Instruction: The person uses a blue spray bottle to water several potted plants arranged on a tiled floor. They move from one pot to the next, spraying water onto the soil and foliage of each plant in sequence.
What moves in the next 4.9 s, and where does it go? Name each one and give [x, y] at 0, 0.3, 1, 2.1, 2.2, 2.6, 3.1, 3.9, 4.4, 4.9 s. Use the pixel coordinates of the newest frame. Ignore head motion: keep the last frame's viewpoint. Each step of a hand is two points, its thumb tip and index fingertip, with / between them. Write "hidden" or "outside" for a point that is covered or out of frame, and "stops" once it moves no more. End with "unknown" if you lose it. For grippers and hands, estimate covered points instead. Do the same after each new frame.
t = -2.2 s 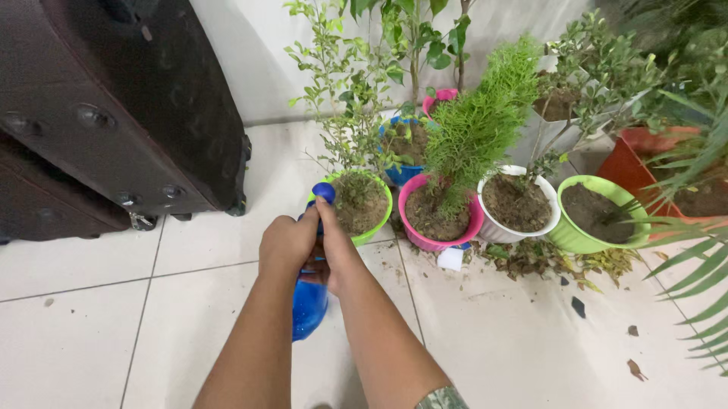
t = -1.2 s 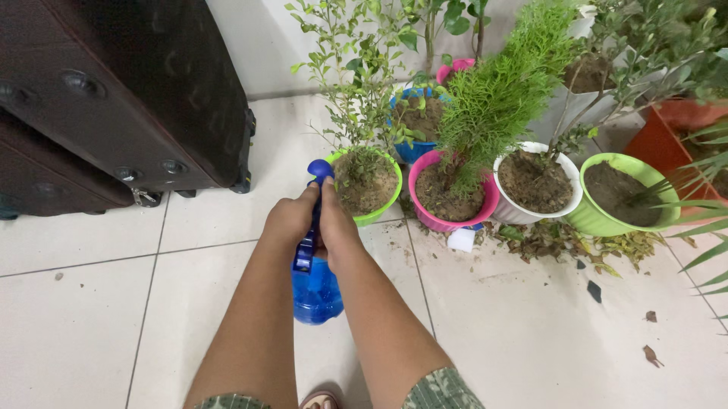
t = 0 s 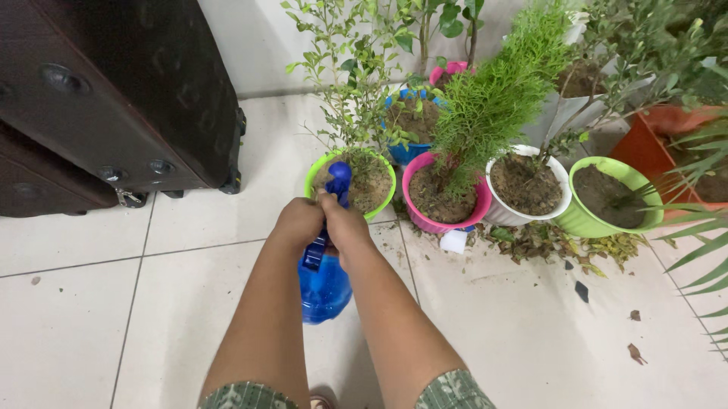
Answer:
blue spray bottle: [324, 261] [347, 258] [355, 258] [340, 256] [341, 255] [341, 255] [338, 259] [339, 261] [337, 253] [336, 252]
left hand: [326, 204]/[324, 218] [348, 185]/[333, 203] [357, 192]/[343, 208] [337, 191]/[322, 210] [336, 190]/[320, 209] [337, 193]/[324, 208] [336, 198]/[324, 213] [343, 194]/[328, 216] [340, 189]/[325, 212] [340, 185]/[322, 208]
right hand: [321, 188]/[318, 209] [346, 178]/[343, 203] [355, 178]/[346, 200] [337, 181]/[331, 211] [338, 180]/[331, 210] [337, 183]/[332, 208] [335, 185]/[330, 209] [332, 185]/[333, 211] [330, 182]/[333, 210] [329, 180]/[333, 206]

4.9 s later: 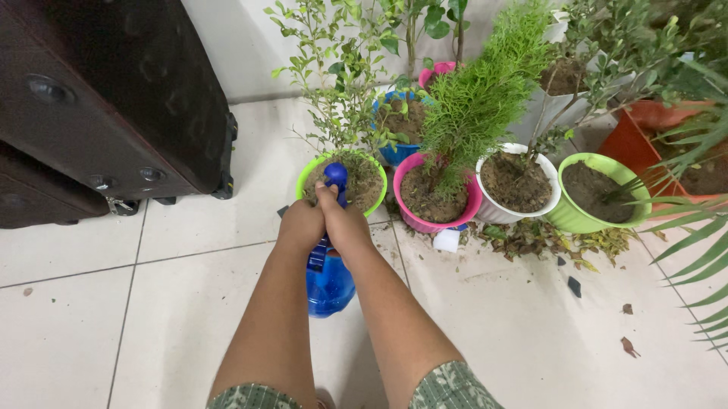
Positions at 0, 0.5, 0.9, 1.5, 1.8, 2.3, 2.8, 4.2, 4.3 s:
right hand: [320, 187]/[325, 212] [321, 188]/[324, 212] [321, 188]/[322, 211] [314, 186]/[317, 214] [313, 190]/[316, 213] [315, 189]/[316, 213] [312, 192]/[310, 220] [327, 192]/[325, 214] [325, 189]/[322, 214]

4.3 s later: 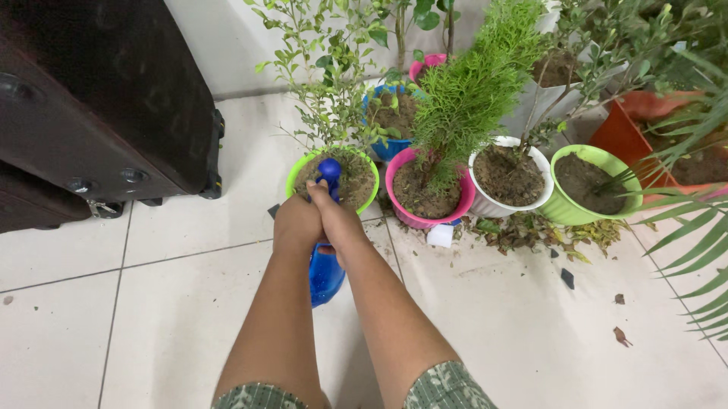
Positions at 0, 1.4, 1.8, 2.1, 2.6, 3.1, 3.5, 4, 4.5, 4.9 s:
blue spray bottle: [324, 250] [320, 257] [327, 253] [338, 261] [340, 255] [334, 261] [332, 250] [325, 253] stops
left hand: [322, 184]/[310, 208] [312, 185]/[305, 215] [326, 181]/[312, 208] [332, 180]/[312, 204] [336, 173]/[317, 207] [335, 181]/[321, 205] [341, 185]/[325, 206] [334, 188]/[312, 206] [331, 188]/[316, 211] [330, 183]/[322, 202]
right hand: [310, 186]/[308, 211] [295, 191]/[293, 220] [309, 183]/[308, 215] [320, 182]/[324, 208] [325, 178]/[329, 201] [322, 181]/[327, 209] [312, 182]/[323, 206] [310, 189]/[312, 208] [310, 186]/[308, 208] [304, 185]/[311, 210]

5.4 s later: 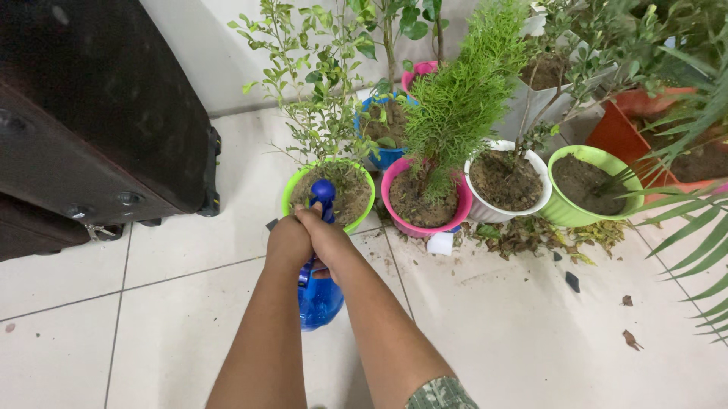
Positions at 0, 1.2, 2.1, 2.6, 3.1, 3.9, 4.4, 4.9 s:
blue spray bottle: [318, 272] [312, 265] [385, 258] [429, 262] [434, 262] [417, 269] [407, 265] [406, 265]
left hand: [316, 204]/[304, 226] [309, 200]/[300, 226] [393, 186]/[366, 216] [436, 202]/[411, 220] [435, 200]/[412, 226] [423, 204]/[408, 220] [417, 204]/[397, 221] [407, 214]/[398, 223]
right hand: [299, 208]/[301, 232] [290, 202]/[293, 226] [376, 189]/[373, 220] [449, 188]/[423, 212] [439, 197]/[427, 207] [417, 206]/[409, 216] [407, 200]/[403, 216] [407, 205]/[400, 215]

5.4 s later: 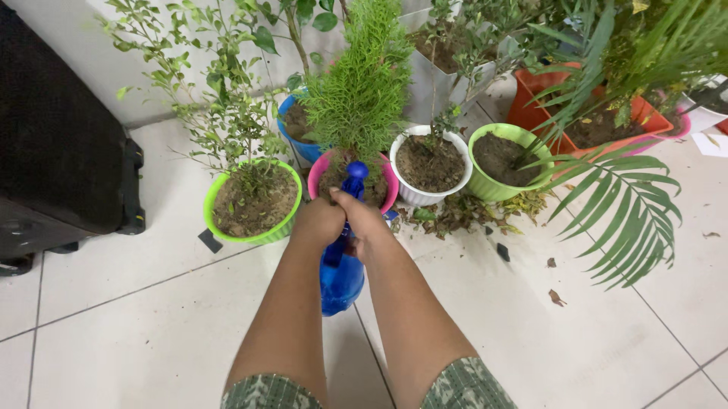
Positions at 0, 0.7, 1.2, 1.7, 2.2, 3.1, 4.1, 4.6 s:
blue spray bottle: [342, 256] [359, 254] [353, 256] [353, 254] [352, 255] [351, 257] [345, 249] [343, 252]
left hand: [338, 203]/[332, 208] [360, 188]/[341, 207] [347, 201]/[337, 211] [351, 192]/[335, 214] [349, 195]/[336, 214] [353, 189]/[333, 209] [347, 193]/[335, 214] [347, 186]/[337, 209]
right hand: [332, 188]/[336, 200] [347, 184]/[362, 206] [340, 189]/[349, 208] [339, 184]/[354, 207] [339, 184]/[352, 203] [339, 181]/[350, 201] [325, 184]/[333, 207] [322, 187]/[331, 208]

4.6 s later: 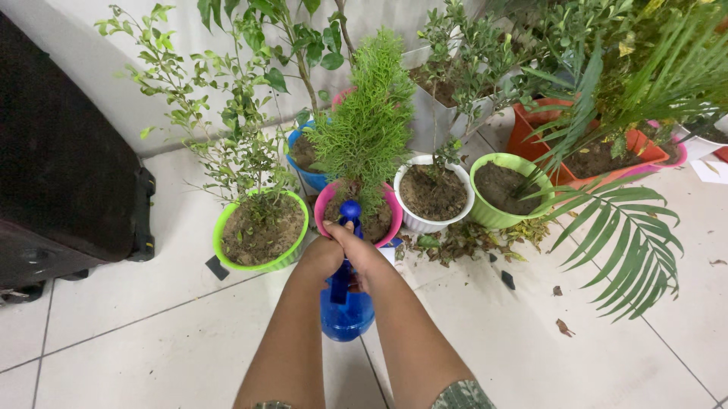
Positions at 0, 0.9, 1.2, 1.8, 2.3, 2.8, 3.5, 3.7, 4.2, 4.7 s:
blue spray bottle: [347, 285] [321, 281] [322, 286] [333, 283] [335, 276] [314, 272] [320, 272] [317, 269] [322, 277] [345, 283]
left hand: [351, 221]/[341, 243] [329, 226]/[315, 240] [330, 221]/[312, 240] [341, 218]/[327, 238] [328, 218]/[322, 237] [310, 209]/[301, 233] [315, 214]/[312, 231] [315, 215]/[312, 230] [326, 219]/[319, 236] [345, 213]/[338, 247]
right hand: [328, 222]/[335, 241] [318, 218]/[323, 242] [319, 216]/[324, 242] [332, 213]/[332, 239] [325, 208]/[325, 241] [300, 210]/[303, 246] [303, 212]/[306, 236] [301, 212]/[306, 229] [316, 212]/[312, 239] [352, 222]/[339, 243]

